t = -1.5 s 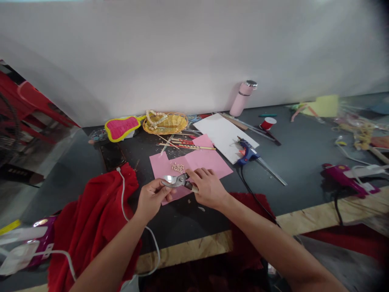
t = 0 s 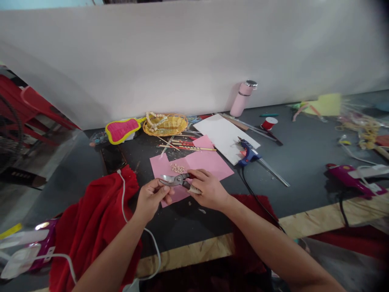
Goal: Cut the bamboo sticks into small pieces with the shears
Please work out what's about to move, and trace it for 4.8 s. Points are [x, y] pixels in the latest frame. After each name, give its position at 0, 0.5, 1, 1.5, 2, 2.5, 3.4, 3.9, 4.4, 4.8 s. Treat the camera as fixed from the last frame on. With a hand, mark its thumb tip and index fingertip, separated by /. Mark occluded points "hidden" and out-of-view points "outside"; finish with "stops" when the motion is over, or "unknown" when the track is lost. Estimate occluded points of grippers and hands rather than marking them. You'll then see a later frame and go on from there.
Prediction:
right hand: [191, 190]/[190, 188] [188, 193]/[187, 185] [191, 189]/[192, 189] [190, 188]/[193, 190] [188, 191]/[189, 190] [188, 191]/[182, 171] [194, 192]/[183, 173] [190, 189]/[189, 186] [190, 190]/[189, 189] [190, 193]/[190, 190]

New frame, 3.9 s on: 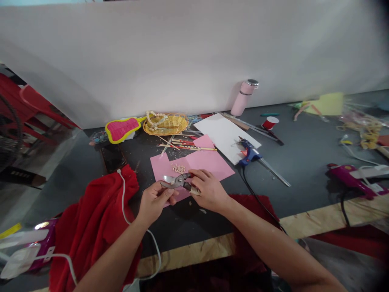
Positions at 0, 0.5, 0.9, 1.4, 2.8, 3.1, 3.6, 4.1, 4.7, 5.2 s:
red-handled pruning shears: [182, 179] [182, 179] [182, 181] [182, 180] [183, 183] [183, 182] [190, 173] [206, 160] stops
short bamboo stick: [170, 188] [170, 186] [170, 190] [169, 189] [171, 190] [170, 189] [168, 181] [171, 182] [182, 190] [183, 193]
left hand: [173, 189]/[175, 191] [174, 188]/[173, 191] [175, 190]/[173, 192] [174, 189]/[173, 192] [175, 192]/[176, 196] [175, 191]/[174, 195] [170, 185]/[170, 190] [172, 185]/[172, 185] [180, 194]/[182, 198] [181, 196]/[183, 197]
right hand: [191, 189]/[189, 186] [191, 189]/[190, 188] [190, 193]/[190, 190] [189, 192]/[189, 189] [193, 192]/[185, 173] [192, 190]/[184, 170] [196, 181]/[194, 162] [207, 168]/[212, 153] [183, 193]/[182, 191] [184, 196]/[184, 195]

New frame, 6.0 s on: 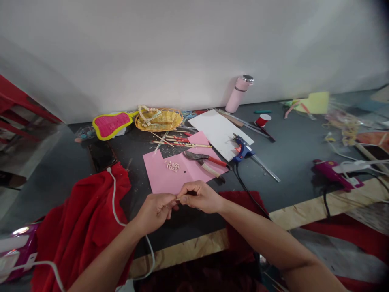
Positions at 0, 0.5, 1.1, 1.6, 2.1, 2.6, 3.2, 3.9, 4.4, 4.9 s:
red-handled pruning shears: [201, 158] [201, 158] [201, 158] [201, 159] [215, 144] [195, 163] [176, 175] stops
short bamboo stick: [177, 198] [168, 185] [167, 184] [169, 181] [165, 178] [157, 175] [158, 173] [160, 179] [161, 181] [162, 184]
left hand: [174, 200]/[176, 210] [168, 189]/[167, 179] [167, 188]/[167, 181] [165, 186]/[168, 183] [165, 183]/[165, 177] [159, 178]/[160, 176] [160, 178]/[161, 175] [164, 181]/[166, 183] [164, 182]/[166, 183] [165, 185]/[166, 190]
right hand: [179, 200]/[180, 204] [189, 177]/[186, 177] [193, 171]/[190, 175] [203, 168]/[207, 166] [216, 151]/[215, 154] [201, 175]/[192, 170] [190, 185]/[185, 179] [188, 185]/[184, 179] [187, 186]/[183, 179] [190, 185]/[183, 171]

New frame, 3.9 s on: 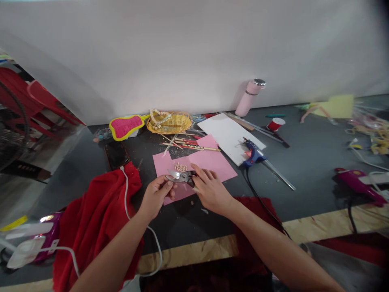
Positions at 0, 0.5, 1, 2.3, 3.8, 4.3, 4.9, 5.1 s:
left hand: [173, 182]/[175, 183] [174, 182]/[175, 184] [174, 185]/[175, 190] [174, 186]/[176, 191] [173, 185]/[176, 188] [173, 186]/[175, 190] [173, 187]/[174, 193] [174, 186]/[175, 188]
right hand: [197, 187]/[193, 181] [195, 187]/[192, 181] [199, 187]/[191, 173] stops

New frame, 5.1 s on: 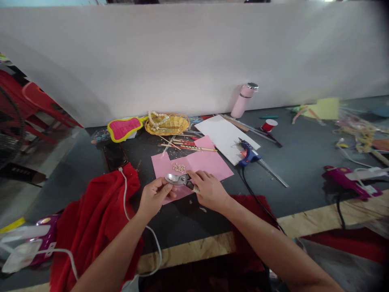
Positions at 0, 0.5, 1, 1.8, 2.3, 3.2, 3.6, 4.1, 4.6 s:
right hand: [196, 186]/[187, 172] [199, 189]/[187, 170] [195, 185]/[191, 173] [197, 189]/[190, 182] [193, 190]/[191, 186] [198, 190]/[191, 187] [197, 191]/[193, 190] [197, 188]/[192, 184] [197, 190]/[192, 186]

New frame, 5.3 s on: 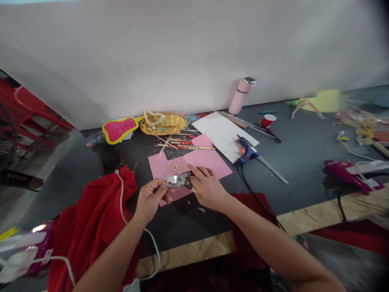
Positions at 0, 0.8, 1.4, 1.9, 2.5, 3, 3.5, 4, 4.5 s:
red-handled pruning shears: [183, 178] [183, 179] [182, 178] [182, 179] [182, 179] [182, 180] [181, 182] [195, 165] [191, 167]
right hand: [195, 188]/[189, 181] [191, 188]/[188, 181] [190, 189]/[187, 182] [190, 188]/[187, 182] [191, 189]/[187, 182] [190, 190]/[189, 185] [193, 189]/[190, 186] [196, 174]/[200, 170] [198, 172]/[191, 160]

